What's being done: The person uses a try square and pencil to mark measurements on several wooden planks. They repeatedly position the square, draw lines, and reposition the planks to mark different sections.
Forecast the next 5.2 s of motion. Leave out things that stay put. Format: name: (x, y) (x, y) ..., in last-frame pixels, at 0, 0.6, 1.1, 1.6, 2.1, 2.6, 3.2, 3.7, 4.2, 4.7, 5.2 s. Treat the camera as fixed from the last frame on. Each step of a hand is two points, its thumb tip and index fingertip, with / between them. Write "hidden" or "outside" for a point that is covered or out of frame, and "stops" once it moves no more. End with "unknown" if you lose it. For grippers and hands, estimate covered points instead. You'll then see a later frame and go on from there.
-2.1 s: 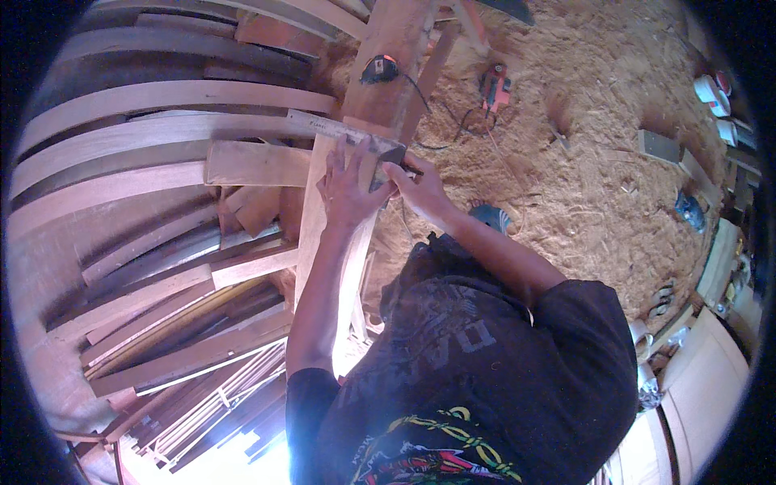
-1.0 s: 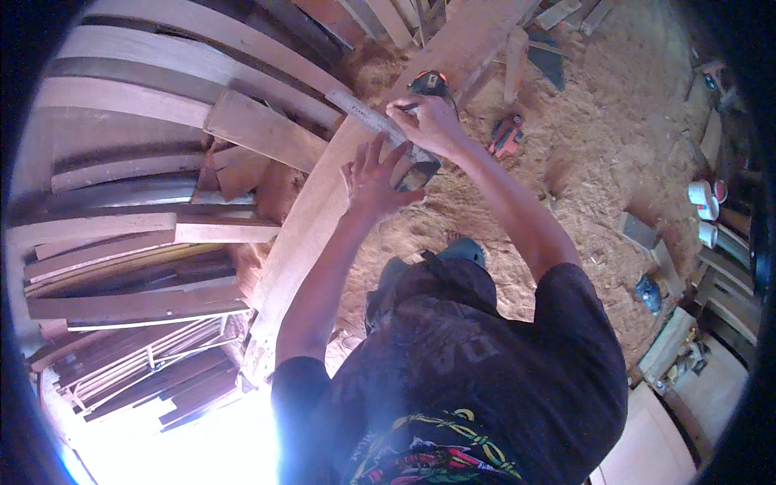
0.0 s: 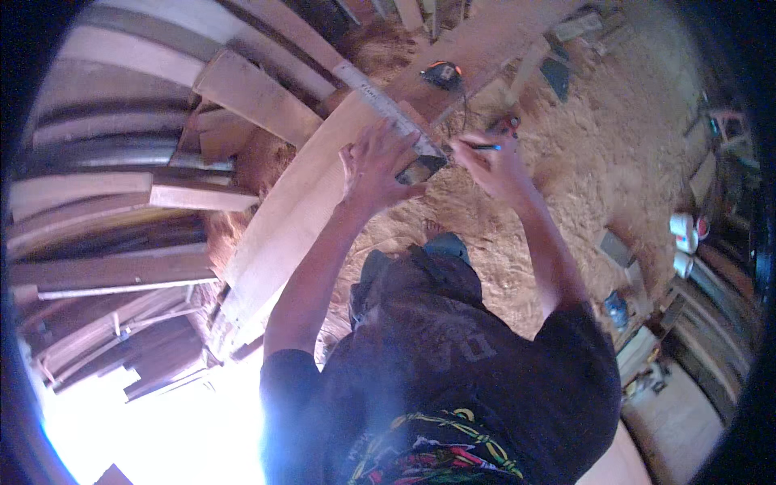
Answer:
metal try square with red handle: (398, 121) (459, 100) (464, 83) (467, 61) (400, 38) (345, 17) (444, 30) (389, 76) (297, 126) (208, 202) (247, 150)
long wooden plank: (303, 212) (303, 220) (292, 232) (271, 238) (277, 261) (273, 247) (285, 225) (229, 288) (206, 317) (235, 272) (228, 279)
left hand: (422, 193)/(417, 137) (388, 224)/(345, 174) (336, 247)/(295, 206) (295, 245)/(285, 195) (299, 243)/(288, 229) (290, 238)/(263, 224) (287, 264)/(262, 228) (232, 308)/(208, 287) (208, 324)/(200, 327) (235, 275)/(235, 271) (225, 289)/(223, 288)
right hand: (459, 147)/(459, 145) (492, 151)/(486, 143) (513, 96)/(504, 104) (495, 126)/(508, 109) (430, 63)/(434, 82) (383, 56)/(392, 59) (460, 71)/(469, 71) (395, 120)/(423, 114) (303, 170)/(332, 152) (203, 228)/(236, 213) (254, 207)/(288, 189)

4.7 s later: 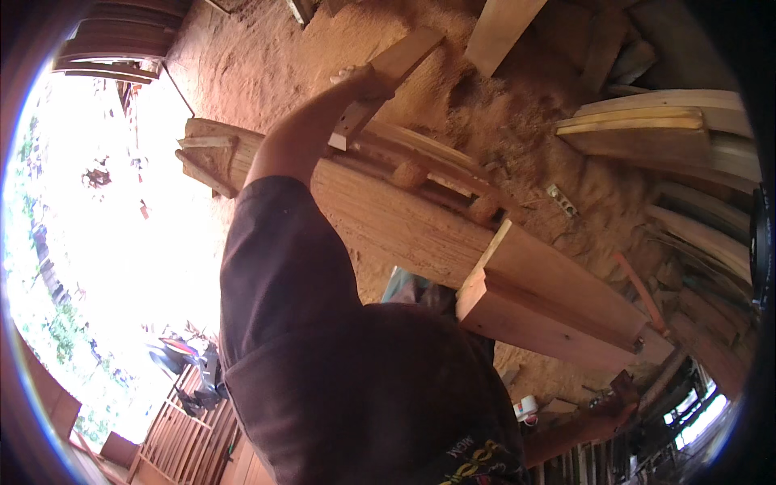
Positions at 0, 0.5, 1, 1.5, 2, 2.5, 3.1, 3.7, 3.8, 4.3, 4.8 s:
metal try square with red handle: (647, 388) (655, 360) (659, 348) (646, 352) (608, 320) (472, 337) (394, 340) (389, 334) (399, 331) (397, 328) (391, 313)
dark blue pencil: hidden hidden hidden hidden hidden hidden (587, 345) (586, 316) (592, 308) (609, 273) (623, 279)
long wooden plank: (378, 82) (362, 78) (379, 70) (375, 66) (379, 59) stops
wooden plank with dark knots: (560, 337) (560, 337) (560, 337) (560, 337) (560, 337) (560, 337) (560, 337) (554, 319) (558, 312) (563, 318) (563, 318)
smooth pale wooden plank: (572, 289) (572, 289) (572, 289) (572, 289) (572, 289) (572, 289) (572, 289) (572, 289) (572, 289) (590, 284) (588, 287)
left hand: (389, 98)/(383, 86) (361, 98)/(344, 76) (384, 104)/(375, 97) (374, 102)/(363, 70) (493, 333)/(496, 308) (476, 350)/(483, 338) (415, 358)/(432, 339) (397, 342)/(410, 325) (408, 341)/(422, 323) (403, 335)/(417, 321) (397, 326)/(409, 308)
right hand: (637, 403)/(631, 386) (627, 391)/(624, 382) (633, 384)/(627, 372) (614, 380)/(615, 373) (586, 349)/(587, 334) (477, 366)/(486, 358) (554, 349)/(568, 334) (559, 333)/(576, 321) (564, 336)/(581, 310) (597, 297)/(604, 262) (599, 301)/(611, 268)

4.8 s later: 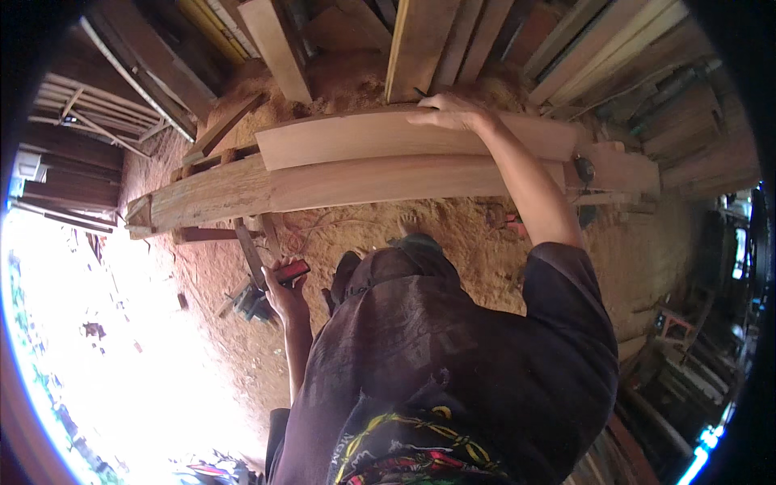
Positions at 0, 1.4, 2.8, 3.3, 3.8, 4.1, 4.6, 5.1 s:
metal try square with red handle: (255, 261) (326, 174) (319, 174) (321, 178) (321, 179) (319, 180) (322, 181) (321, 170)
dark blue pencil: (422, 95) hidden (303, 163) (294, 170) (295, 162) (294, 162) (298, 132) (320, 213)
left hand: (261, 268)/(278, 260) (336, 200)/(341, 198) (328, 194)/(333, 194) (327, 195)/(332, 197) (332, 196)/(338, 198) (328, 196)/(334, 198) (331, 197)/(337, 199) (344, 207)/(339, 206)
right hand: (409, 122)/(419, 105) (412, 126)/(403, 109) (297, 163)/(297, 162) (287, 175)/(294, 176) (288, 167)/(298, 167) (287, 166)/(296, 167) (292, 141)/(300, 140) (309, 222)/(299, 219)

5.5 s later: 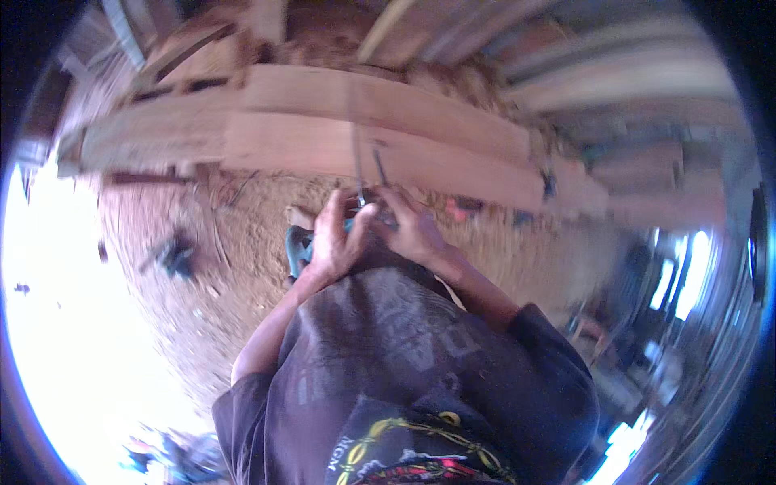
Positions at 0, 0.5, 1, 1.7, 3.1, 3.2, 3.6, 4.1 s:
metal try square with red handle: (360, 176) (471, 186) (475, 172) (492, 162) (537, 209) (541, 217) (546, 225) (553, 235)
smooth pale wooden plank: (394, 107) (394, 107) (394, 107) (394, 107) (414, 114) (419, 112) (408, 99) (420, 106)
left hand: (374, 207)/(363, 190) (438, 254)/(442, 234) (458, 194)/(468, 169) (450, 196)/(488, 155) (393, 159)/(416, 126) (403, 150)/(417, 117) (462, 80)/(432, 71) (395, 153)/(407, 112)
right hand: (371, 219)/(373, 188) (464, 237)/(464, 230) (455, 213)/(449, 207) (479, 192)/(472, 185) (489, 241)/(503, 233) (494, 243)/(507, 235) (516, 256)/(523, 250) (528, 259)/(526, 250)

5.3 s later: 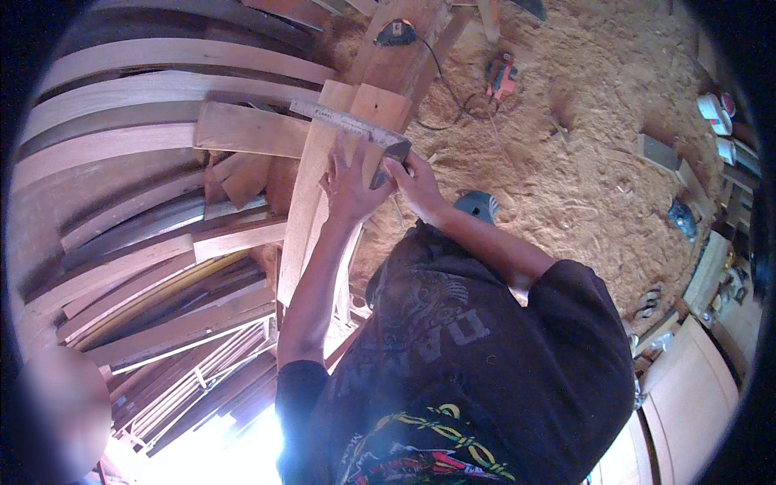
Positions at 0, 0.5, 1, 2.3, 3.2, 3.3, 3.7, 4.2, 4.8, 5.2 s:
dark blue pencil: hidden hidden hidden (460, 109) (376, 99) (365, 96) (401, 105) (389, 112) (400, 144) (407, 161)
right hand: (386, 161)/(383, 157) (386, 160)/(384, 153) (386, 161)/(385, 154) (448, 112)/(444, 100) (365, 105)/(365, 100) (356, 105)/(355, 101) (390, 120)/(402, 114) (375, 122)/(381, 116) (390, 157)/(390, 165) (387, 157)/(386, 162)

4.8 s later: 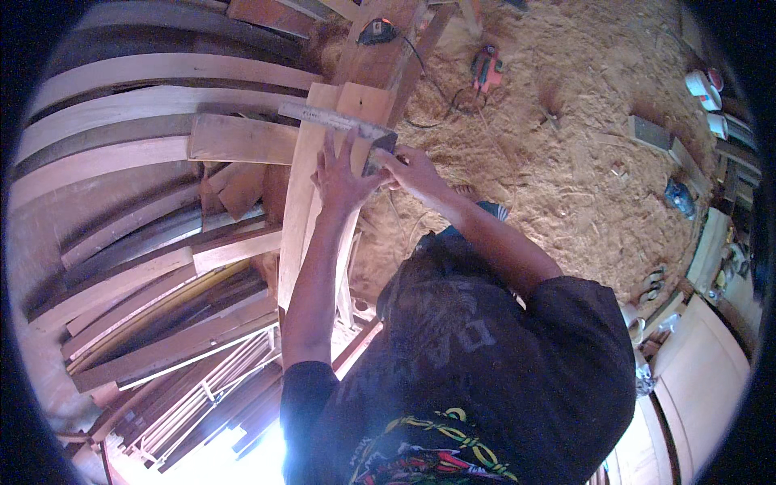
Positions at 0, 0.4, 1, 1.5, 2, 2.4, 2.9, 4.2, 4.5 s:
metal try square with red handle: (352, 126) (353, 126) (353, 125) (355, 122) (355, 127) (362, 116) (364, 108) (357, 97) (360, 98)
dark blue pencil: (388, 139) (396, 156) (400, 155) (352, 92) (426, 138) (404, 142) (402, 132) (363, 73) (399, 75)
left hand: (388, 174)/(354, 127) (388, 173)/(355, 127) (393, 174)/(358, 126) (400, 173)/(364, 127) (396, 180)/(359, 133) (395, 163)/(360, 116) (397, 152)/(360, 108) (409, 149)/(374, 106) (412, 149)/(377, 107)
right hand: (379, 153)/(380, 162) (376, 153)/(376, 159) (383, 151)/(384, 156) (341, 103)/(345, 96) (411, 141)/(413, 140) (383, 142)/(383, 148) (381, 129)/(381, 135) (351, 82)/(353, 80) (386, 86)/(401, 81)

